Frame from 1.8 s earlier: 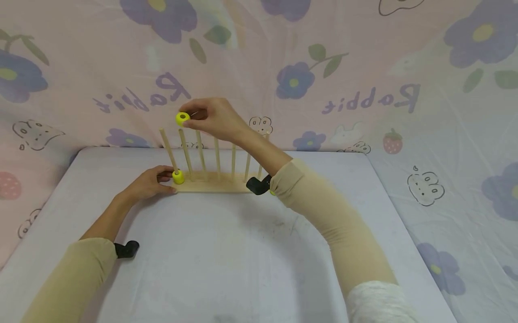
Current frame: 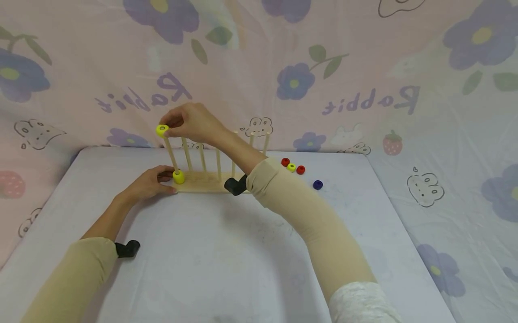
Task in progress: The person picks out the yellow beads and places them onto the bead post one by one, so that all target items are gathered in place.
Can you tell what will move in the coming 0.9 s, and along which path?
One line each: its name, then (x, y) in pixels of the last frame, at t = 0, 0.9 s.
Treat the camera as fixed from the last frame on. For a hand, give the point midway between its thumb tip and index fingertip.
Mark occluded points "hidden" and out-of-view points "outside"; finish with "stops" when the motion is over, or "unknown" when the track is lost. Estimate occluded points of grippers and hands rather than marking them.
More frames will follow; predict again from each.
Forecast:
yellow bead: (163, 130) (177, 172)
right hand: (162, 130) (177, 112)

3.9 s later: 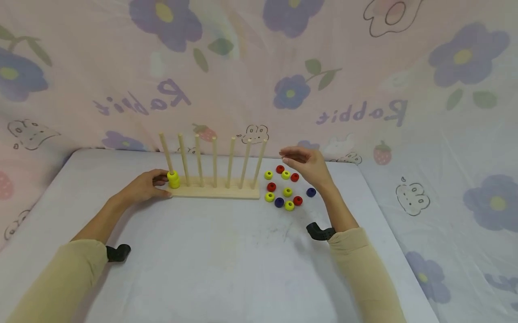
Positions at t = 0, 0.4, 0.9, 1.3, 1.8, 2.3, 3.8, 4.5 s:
yellow bead: (290, 205) (290, 205) (290, 205) (290, 205) (290, 205) (288, 206) (287, 198) (285, 184)
right hand: (286, 156) (290, 172) (296, 187) (297, 198) (295, 204) (292, 206) (289, 199) (286, 185)

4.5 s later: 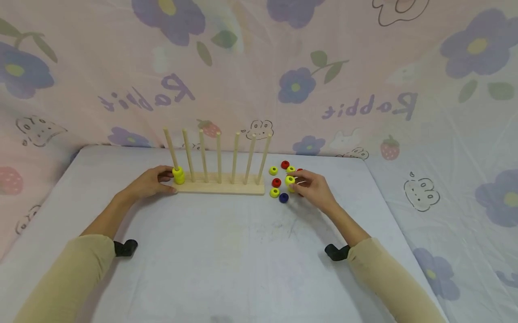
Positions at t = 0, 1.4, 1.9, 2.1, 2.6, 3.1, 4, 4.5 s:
yellow bead: (290, 180) (283, 139) (276, 129) (273, 127) (260, 124) (245, 122) (209, 119) (194, 117)
right hand: (291, 181) (284, 140) (278, 129) (275, 128) (261, 124) (246, 121) (209, 118) (192, 115)

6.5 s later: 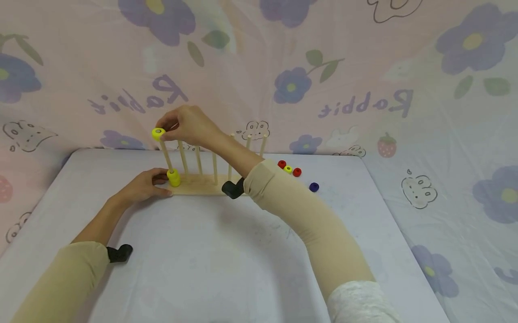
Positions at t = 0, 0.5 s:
yellow bead: (159, 134) (171, 170)

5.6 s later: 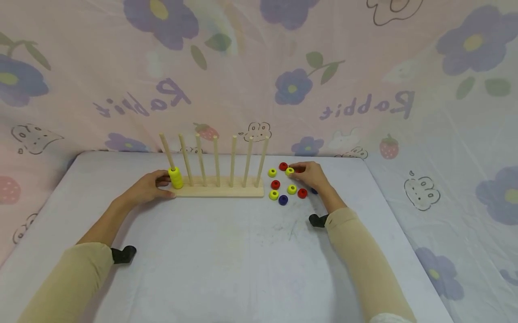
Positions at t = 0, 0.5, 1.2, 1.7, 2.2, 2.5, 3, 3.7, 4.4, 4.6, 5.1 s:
yellow bead: (290, 171) (291, 168) (294, 156) (293, 148) (287, 140) (283, 137) (274, 129) (257, 120) (227, 118) (217, 118) (197, 121)
right hand: (292, 171) (294, 168) (295, 156) (294, 149) (289, 141) (285, 136) (276, 129) (259, 120) (227, 119) (218, 120) (196, 121)

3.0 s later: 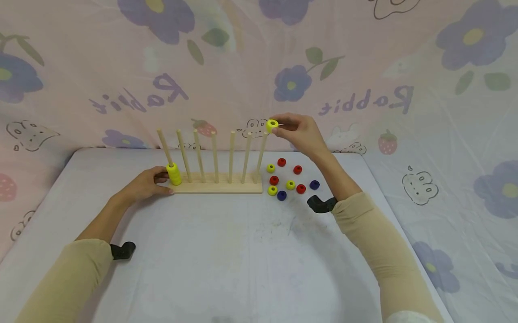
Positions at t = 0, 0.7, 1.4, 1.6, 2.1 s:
yellow bead: (272, 125) (255, 116) (225, 114) (215, 115) (194, 117)
right hand: (274, 125) (257, 116) (224, 115) (215, 116) (194, 117)

